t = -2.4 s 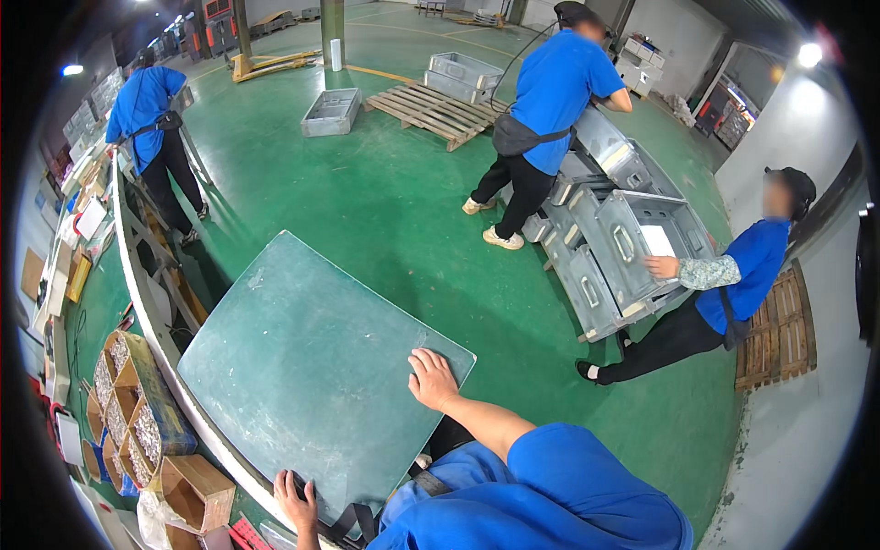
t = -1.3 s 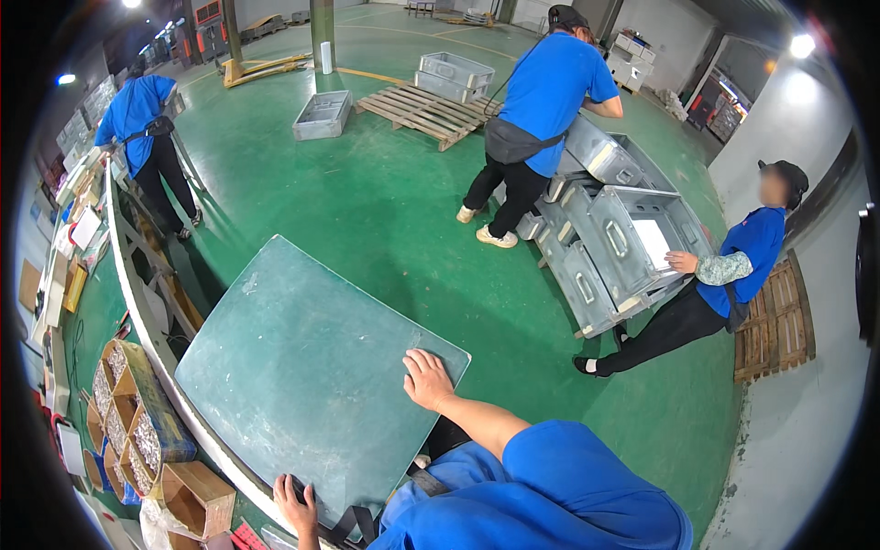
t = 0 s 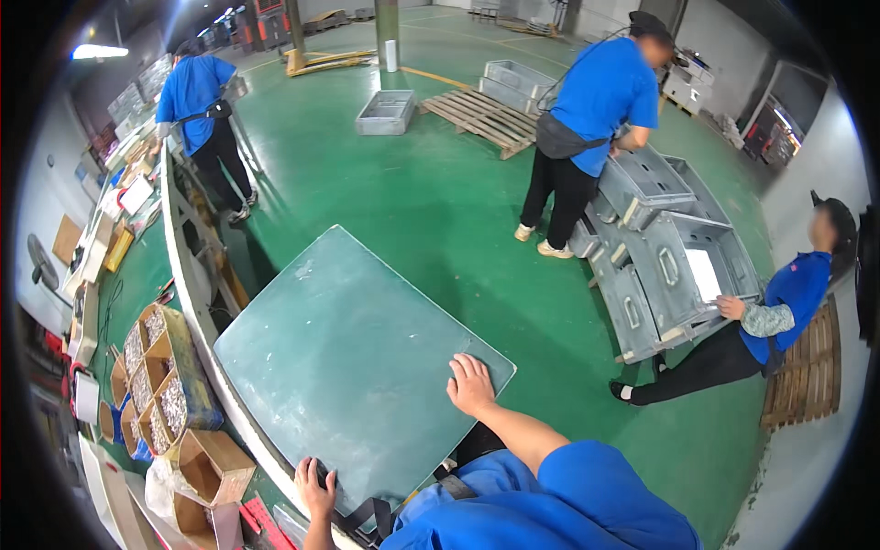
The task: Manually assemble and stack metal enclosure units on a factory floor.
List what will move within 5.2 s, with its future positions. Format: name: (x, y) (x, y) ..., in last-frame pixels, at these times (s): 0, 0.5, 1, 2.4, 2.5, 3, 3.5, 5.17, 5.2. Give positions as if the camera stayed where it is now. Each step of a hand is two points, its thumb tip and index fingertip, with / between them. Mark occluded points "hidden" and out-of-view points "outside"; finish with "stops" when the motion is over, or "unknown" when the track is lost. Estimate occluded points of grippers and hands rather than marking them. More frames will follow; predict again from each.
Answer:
right hand: (450, 381)/(452, 364) (450, 381)/(452, 363) (449, 381)/(451, 363) (448, 381)/(451, 362) (447, 381)/(449, 363) (448, 380)/(450, 362) (448, 381)/(450, 363) (530, 363)/(524, 358) (546, 356)/(541, 352)

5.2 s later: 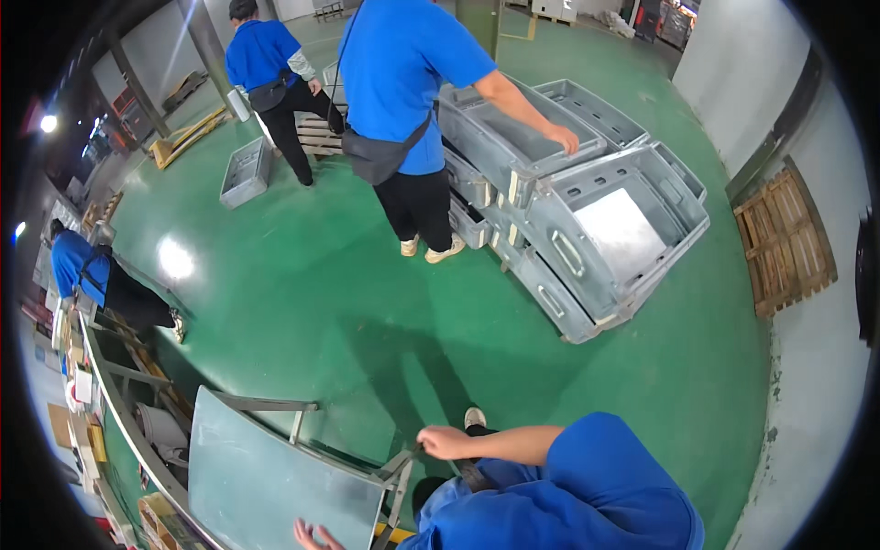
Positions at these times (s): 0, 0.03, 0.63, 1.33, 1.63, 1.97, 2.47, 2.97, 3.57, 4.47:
left hand: (317, 533)/(294, 528) (328, 517)/(305, 510) (402, 397)/(395, 392) (403, 290)/(398, 291) (397, 304)/(392, 303) (406, 269)/(403, 270) (405, 256)/(402, 257) (403, 271)/(399, 275) (400, 285)/(396, 289) unknown
right hand: (415, 454)/(408, 449) (432, 439)/(426, 435) (489, 332)/(490, 332) (510, 183)/(515, 188) (513, 185)/(510, 184) (512, 183)/(508, 185) (514, 183)/(511, 182) (486, 206)/(485, 212) (496, 242)/(497, 245) (513, 299)/(513, 305)

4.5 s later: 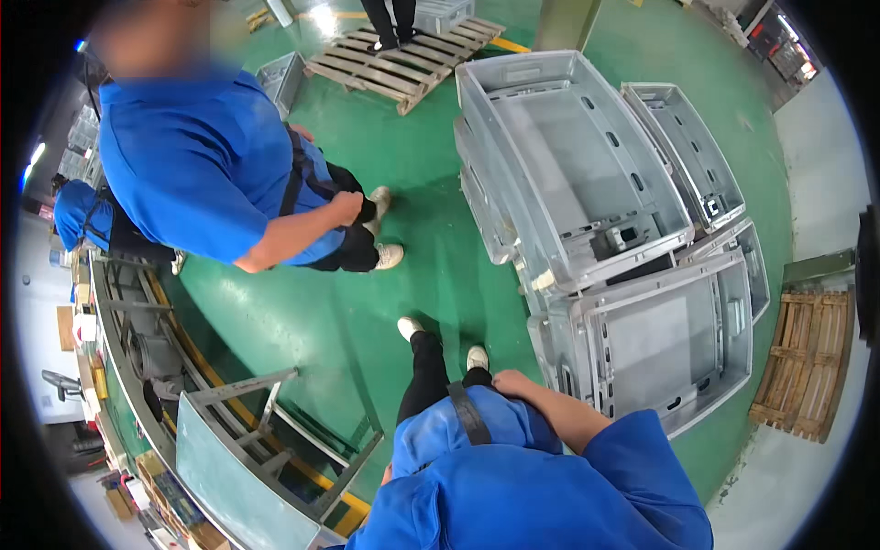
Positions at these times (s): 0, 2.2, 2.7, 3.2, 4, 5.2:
right hand: (493, 385)/(493, 387) (510, 345)/(507, 345) (489, 366)/(490, 366) (516, 410)/(522, 407) (303, 478)/(312, 476) (337, 486)/(346, 483)

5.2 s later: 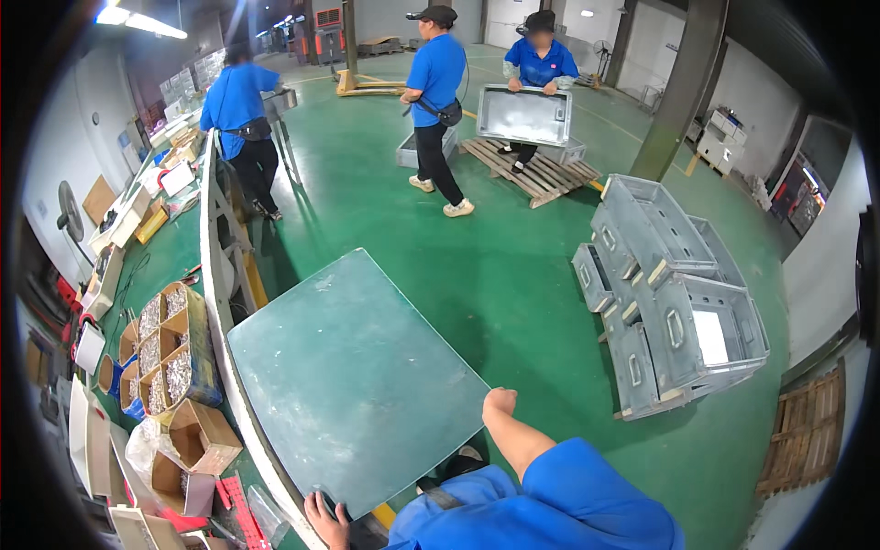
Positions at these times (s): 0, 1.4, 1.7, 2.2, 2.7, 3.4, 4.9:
grey metal enclosure box: (525, 115) (525, 115) (525, 115) (525, 115) (525, 115) (525, 115) (347, 326)
left hand: (340, 510)/(317, 496) (339, 509)/(317, 497) (338, 508)/(317, 496) (340, 507)/(317, 495) (342, 504)/(318, 494) (387, 503)/(361, 494) (326, 387)/(315, 377)
right hand: (504, 391)/(507, 396) (506, 393)/(508, 395) (506, 392)/(506, 395) (504, 390)/(506, 395) (507, 388)/(505, 393) (514, 384)/(513, 389) (379, 370)/(379, 362)

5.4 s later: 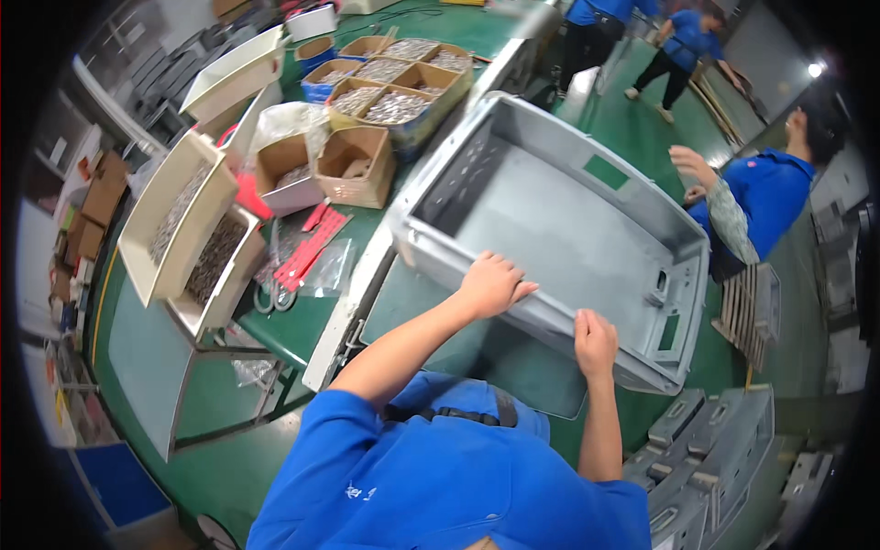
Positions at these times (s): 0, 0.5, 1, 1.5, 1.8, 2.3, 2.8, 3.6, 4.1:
grey metal enclosure box: (557, 241) (553, 270) (539, 270) (547, 266) (548, 281) (553, 280) (537, 273) (528, 256) (551, 271)
left hand: (532, 289)/(515, 282) (505, 352)/(503, 334) (540, 354)/(549, 332) (511, 343)/(525, 321) (511, 345)/(526, 324) (510, 346)/(528, 326) (520, 348)/(531, 325) (365, 168)/(367, 163) (354, 173)/(354, 172)
right hand: (582, 316)/(580, 318) (520, 371)/(529, 351) (343, 405)/(325, 367) (315, 395)/(317, 369) (313, 391)/(324, 371) (299, 387)/(315, 371) (329, 410)/(330, 389) (481, 333)/(476, 320) (477, 328)/(483, 317)

